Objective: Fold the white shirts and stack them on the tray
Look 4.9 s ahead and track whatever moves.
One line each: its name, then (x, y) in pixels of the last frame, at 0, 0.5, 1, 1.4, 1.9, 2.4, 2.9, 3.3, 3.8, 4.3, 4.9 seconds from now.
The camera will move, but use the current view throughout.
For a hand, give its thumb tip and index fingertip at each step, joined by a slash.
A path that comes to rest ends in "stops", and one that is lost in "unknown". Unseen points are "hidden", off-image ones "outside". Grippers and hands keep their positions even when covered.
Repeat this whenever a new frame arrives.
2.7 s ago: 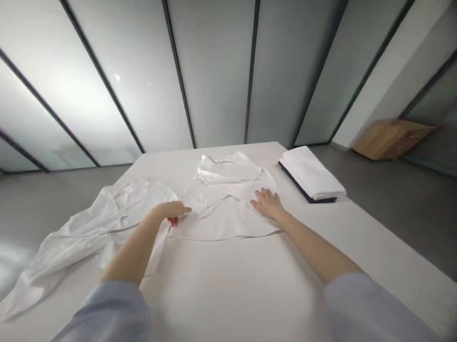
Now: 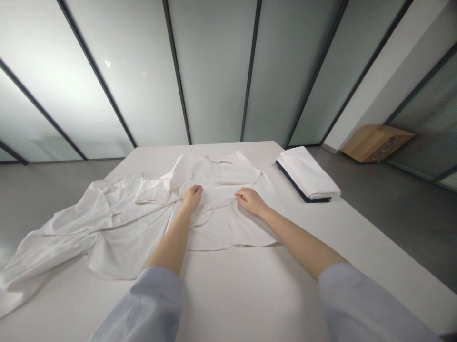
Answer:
white button-up shirt: (223, 198) (221, 197) (225, 197) (226, 199) (229, 213) (230, 216) (229, 223) (227, 235) (225, 235) (227, 233) (229, 224)
left hand: (200, 189)/(202, 188) (196, 185)/(198, 186) (207, 194)/(203, 187) (213, 200)/(206, 190) (211, 202)/(204, 195) (207, 198)/(200, 190) (212, 192)/(207, 185) (212, 201)/(206, 193) (215, 172)/(213, 171) (222, 188)/(213, 181) (216, 183)/(212, 178)
right hand: (238, 197)/(233, 197) (215, 203)/(215, 208) (293, 170)/(291, 167) (246, 199)/(248, 190) (247, 199)/(248, 196) (257, 193)/(263, 189) (245, 194)/(245, 187) (245, 204)/(249, 197) (235, 176)/(234, 175) (232, 193)/(232, 185) (238, 189)/(241, 183)

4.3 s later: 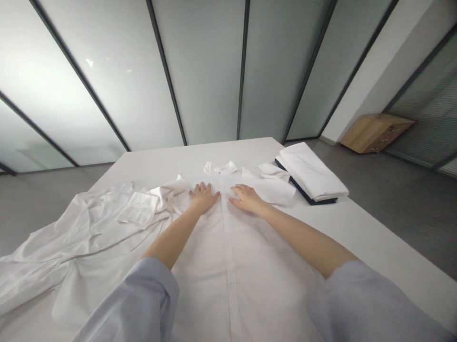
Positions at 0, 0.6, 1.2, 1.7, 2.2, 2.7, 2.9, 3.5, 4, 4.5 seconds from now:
white button-up shirt: (227, 242) (229, 231) (228, 228) (227, 222) stops
left hand: (218, 192)/(209, 185) (212, 187)/(208, 182) (219, 200)/(208, 190) (212, 197)/(206, 188) (206, 200)/(205, 200) stops
right hand: (229, 198)/(230, 189) (236, 193)/(240, 186) (234, 199)/(238, 195) (235, 197)/(237, 187) (244, 196)/(245, 192) (244, 197)/(244, 192) (248, 191)/(247, 186) (271, 176)/(272, 176) (248, 188)/(245, 185) (266, 183)/(264, 183)

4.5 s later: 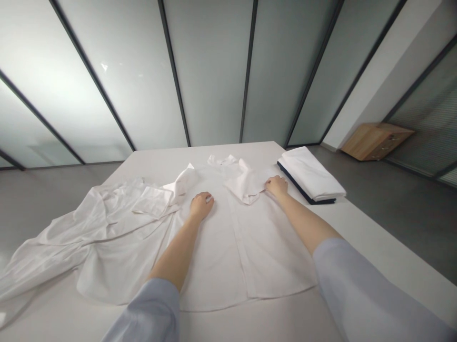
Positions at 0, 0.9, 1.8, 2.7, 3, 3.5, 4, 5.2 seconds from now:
left hand: (211, 199)/(212, 197) (203, 187)/(208, 188) (191, 210)/(189, 204) (196, 204)/(198, 202) (198, 206)/(200, 199) (199, 208)/(201, 201) (199, 213)/(201, 204) (199, 215)/(200, 206)
right hand: (268, 184)/(266, 184) (233, 217)/(226, 214) (263, 194)/(260, 192) (263, 181)/(261, 180) (263, 183)/(258, 182) (273, 182)/(271, 182) (254, 171)/(255, 169) (265, 172)/(263, 173)

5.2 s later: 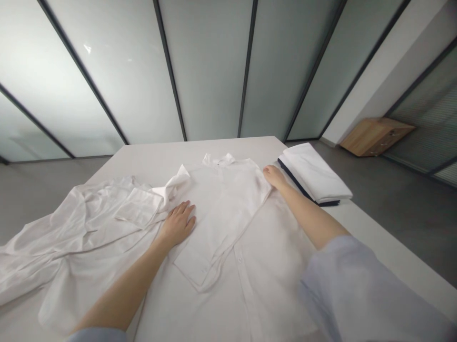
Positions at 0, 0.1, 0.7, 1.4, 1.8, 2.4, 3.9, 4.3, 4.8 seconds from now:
white button-up shirt: (226, 230) (226, 229) (228, 230) (225, 229) (226, 228) (227, 224) (226, 220) stops
left hand: (192, 217)/(194, 208) (193, 216)/(194, 210) (191, 237)/(189, 232) (204, 213)/(201, 201) (205, 211)/(201, 198) (207, 207)/(203, 197) (191, 197)/(191, 192) (154, 196)/(151, 188) (126, 184)/(121, 182)
right hand: (264, 170)/(262, 171) (268, 176)/(265, 177) (269, 188)/(269, 181) (248, 187)/(252, 178) (245, 190)/(248, 181) (246, 200)/(249, 190) (252, 199)/(249, 197) stops

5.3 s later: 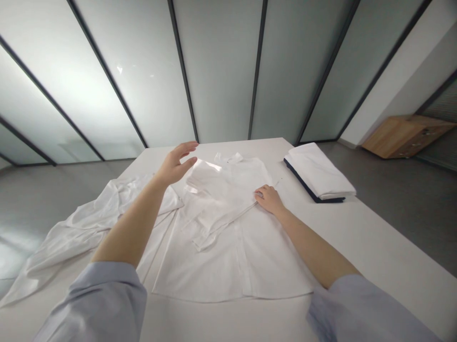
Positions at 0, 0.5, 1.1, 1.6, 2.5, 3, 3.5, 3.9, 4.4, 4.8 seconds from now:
white button-up shirt: (231, 214) (232, 215) (233, 215) (235, 216) (234, 215) (235, 215) (235, 227) stops
left hand: (193, 159)/(194, 146) (209, 197)/(211, 192) (209, 197)/(212, 193) (209, 196)/(210, 189) (210, 196)/(209, 189) (211, 198)/(209, 189) (213, 204)/(210, 195) (199, 174)/(195, 168) (194, 171)/(194, 173) (193, 171)/(193, 169)
right hand: (256, 195)/(254, 194) (252, 197)/(250, 196) (255, 200)/(257, 201) (276, 206)/(273, 202) (282, 216)/(277, 209) (272, 197)/(271, 189) (262, 204)/(264, 200) (264, 201)/(261, 198) (266, 200)/(263, 198) (267, 199)/(263, 198)

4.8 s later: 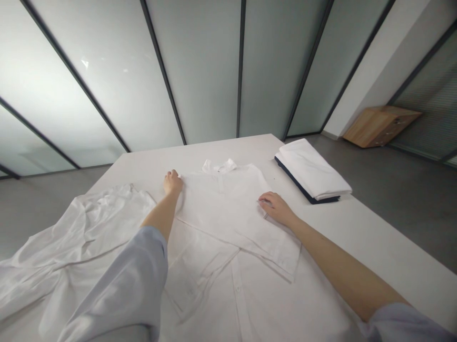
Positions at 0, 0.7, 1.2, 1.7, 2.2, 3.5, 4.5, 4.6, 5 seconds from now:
white button-up shirt: (230, 239) (231, 240) (231, 242) (231, 244) (233, 243) (232, 242) (231, 251) (231, 258) (233, 262)
left hand: (179, 178)/(179, 175) (199, 191)/(194, 183) (202, 202)/(195, 192) unknown
right hand: (261, 203)/(257, 203) (260, 203)/(257, 197) (259, 200)/(260, 198) (255, 171)/(257, 170) (257, 169)/(258, 170) (250, 191)/(253, 181) (247, 194)/(250, 184) (248, 198)/(251, 189) (248, 180)/(242, 177)

